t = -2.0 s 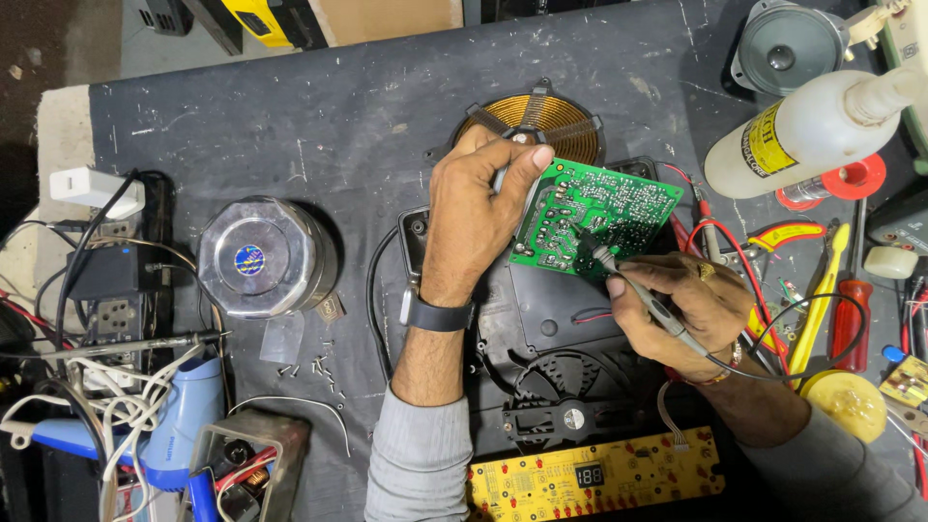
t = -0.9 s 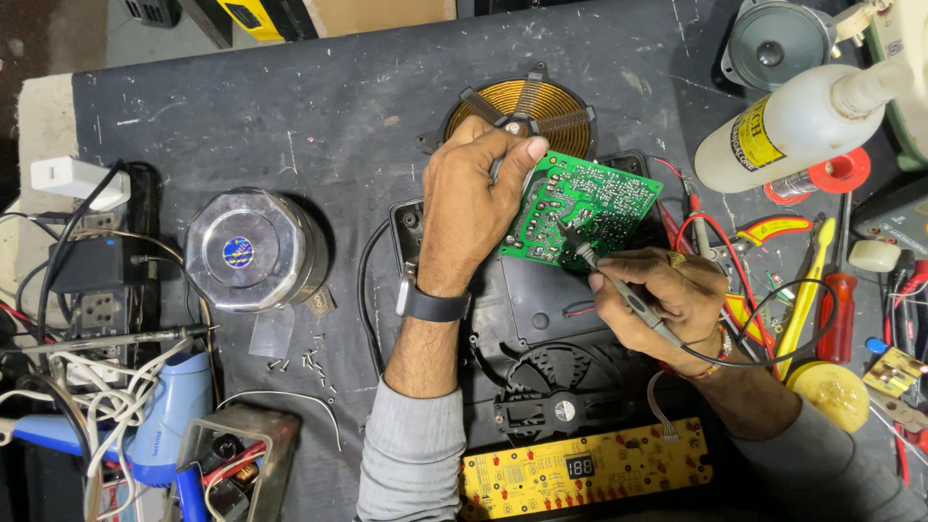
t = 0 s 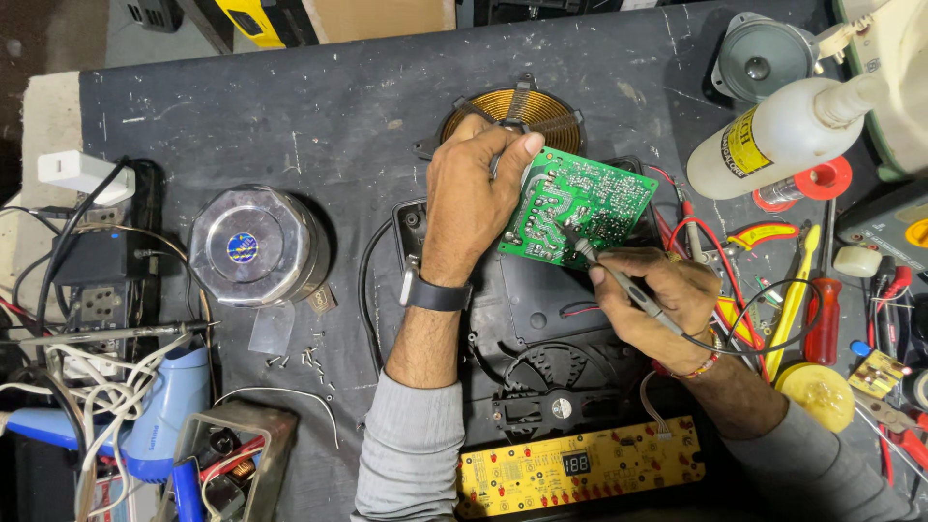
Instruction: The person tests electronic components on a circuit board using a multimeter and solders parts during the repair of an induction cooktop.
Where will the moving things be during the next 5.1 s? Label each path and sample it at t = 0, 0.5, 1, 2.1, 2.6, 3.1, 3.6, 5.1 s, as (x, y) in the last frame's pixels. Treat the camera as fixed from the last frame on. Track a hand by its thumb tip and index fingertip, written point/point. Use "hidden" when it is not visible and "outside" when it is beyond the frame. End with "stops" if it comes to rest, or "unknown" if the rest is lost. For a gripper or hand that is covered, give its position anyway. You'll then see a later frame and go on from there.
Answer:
grey multimeter probe with black lead: (632, 293) (631, 294) (687, 303) (636, 281) (616, 266) (615, 268) (625, 256) (714, 335)
left hand: (545, 132)/(526, 135) (546, 136)/(526, 137) (540, 144)/(525, 149) (518, 141)/(495, 109) (518, 142)/(502, 121) (519, 144)/(506, 131) (522, 144)/(510, 140) (504, 139)/(506, 136)
right hand: (599, 269)/(612, 258) (593, 272)/(607, 264) (667, 279)/(682, 265) (596, 266)/(603, 257) (575, 252)/(581, 246) (573, 253)/(578, 248) (584, 241)/(588, 251) (676, 325)/(683, 311)

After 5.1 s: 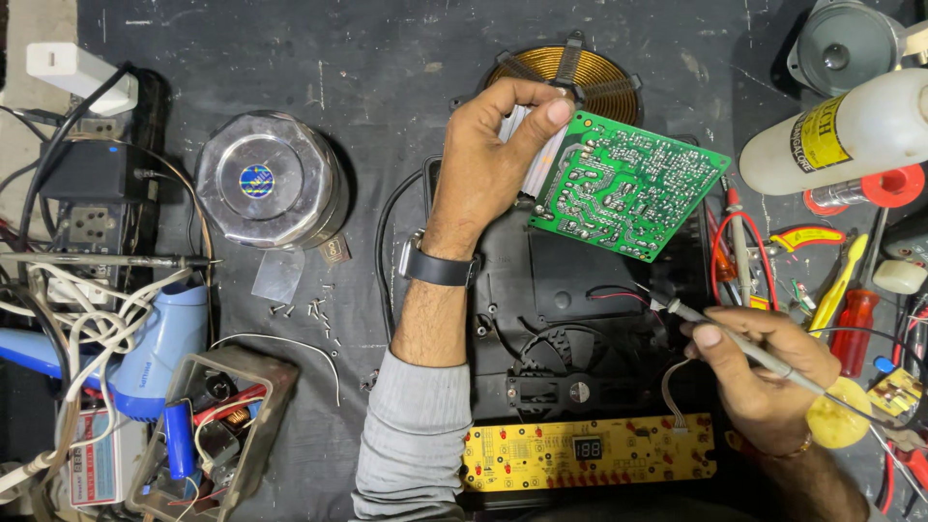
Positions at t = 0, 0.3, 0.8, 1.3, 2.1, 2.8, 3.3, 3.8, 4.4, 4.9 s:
green circuit board with heatsink: (626, 184) (629, 188) (635, 190) (673, 209) (712, 312) (728, 328) (660, 261) (681, 256) (688, 260) (686, 271)
grey multimeter probe with black lead: (747, 347) (743, 339) (748, 341) (807, 284) (791, 291) (776, 296) stops
round copper induction coil: (563, 94) (563, 94) (563, 94) (563, 94) (563, 94) (516, 131) (567, 260) (559, 266) stops
left hand: (567, 107)/(563, 103) (557, 106)/(564, 104) (550, 105)/(565, 101) (627, 127)/(609, 87) (653, 304)/(644, 265) (679, 351)/(660, 328) (569, 244)/(557, 231) (607, 274)/(596, 237) (617, 309)/(610, 257) (614, 316)/(619, 262)
right hand: (706, 330)/(714, 317) (701, 326)/(705, 312) (716, 326)/(714, 319) (890, 308)/(783, 288) (741, 119)/(829, 15) (569, 90)/(561, 51) (625, 185)/(614, 156) outside/(896, 507) outside outside

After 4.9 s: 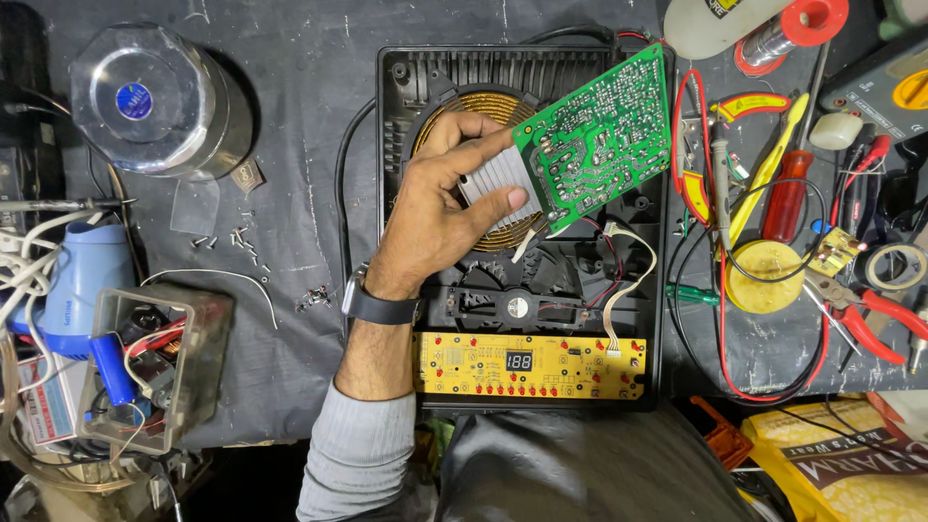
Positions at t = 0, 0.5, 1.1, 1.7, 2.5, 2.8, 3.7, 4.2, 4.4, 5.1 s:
green circuit board with heatsink: (594, 136) (589, 125) (588, 120) (573, 120) (555, 123) (555, 124) (568, 125) stops
yellow soldering iron: hidden (753, 286) (723, 271) (725, 249) (730, 226) (732, 211) (732, 198) (736, 193) stops
left hand: (521, 200)/(520, 134) (517, 191)/(518, 125) (518, 189)/(515, 128) (513, 184)/(511, 113) (487, 190)/(468, 117) (519, 224)/(501, 226) (514, 232)/(514, 224) stops
right hand: outside/(915, 407) (773, 304)/(752, 291) (730, 279)/(722, 266) (726, 257)/(723, 248) (738, 227)/(727, 230) (745, 218)/(734, 220) (750, 204)/(737, 207) (758, 197)/(742, 198) (751, 196)/(739, 198) (759, 193)/(745, 193)

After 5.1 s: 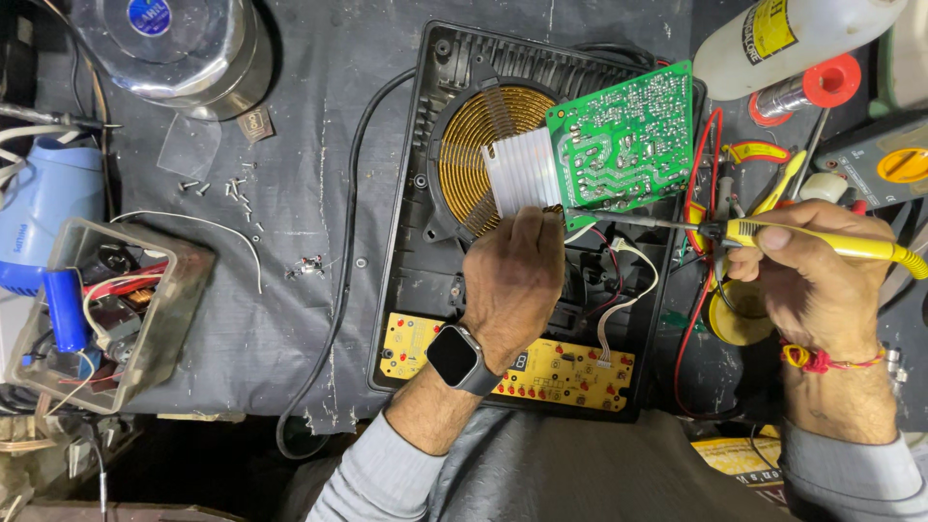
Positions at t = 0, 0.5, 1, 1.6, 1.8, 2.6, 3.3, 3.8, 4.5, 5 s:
yellow soldering iron: (755, 233) (771, 237) (761, 230) (794, 220) (803, 222) (802, 238) (773, 256) (768, 250) (777, 181) (775, 179)
right hand: (780, 242)/(767, 240) (796, 243)/(782, 242) (784, 236)/(769, 231) (816, 232)/(793, 235) (833, 235)/(808, 240) (827, 255)/(805, 254) (797, 266)/(784, 261) (791, 260)/(777, 254) (797, 183)/(791, 164) (798, 178)/(790, 163)

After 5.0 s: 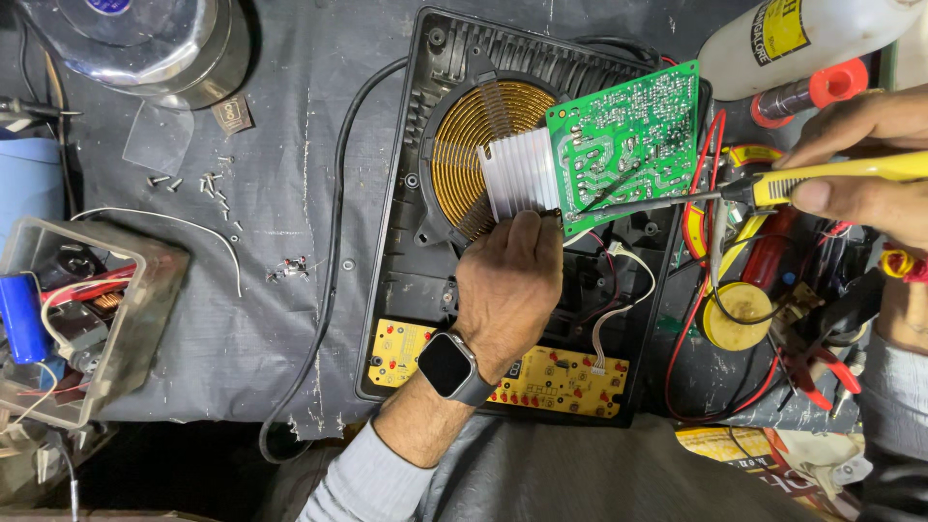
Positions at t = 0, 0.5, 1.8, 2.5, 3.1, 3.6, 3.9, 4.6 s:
yellow soldering iron: (782, 187) (770, 183) (777, 187) (790, 194) (832, 230) (838, 269) (846, 288) (904, 307)
left hand: (544, 246)/(545, 234) (543, 247)/(545, 233) (539, 243)/(542, 233) (539, 246)/(543, 236) (545, 249)/(548, 234) (547, 257)/(554, 229) (550, 255)/(554, 230) (571, 245)/(567, 230)
right hand: (806, 187)/(798, 171) (794, 187)/(788, 171) (803, 189)/(807, 178) (828, 195)/(811, 190) (868, 247)/(837, 235) (878, 285)/(858, 273) (882, 300)/(868, 288) (823, 320)/(880, 308)

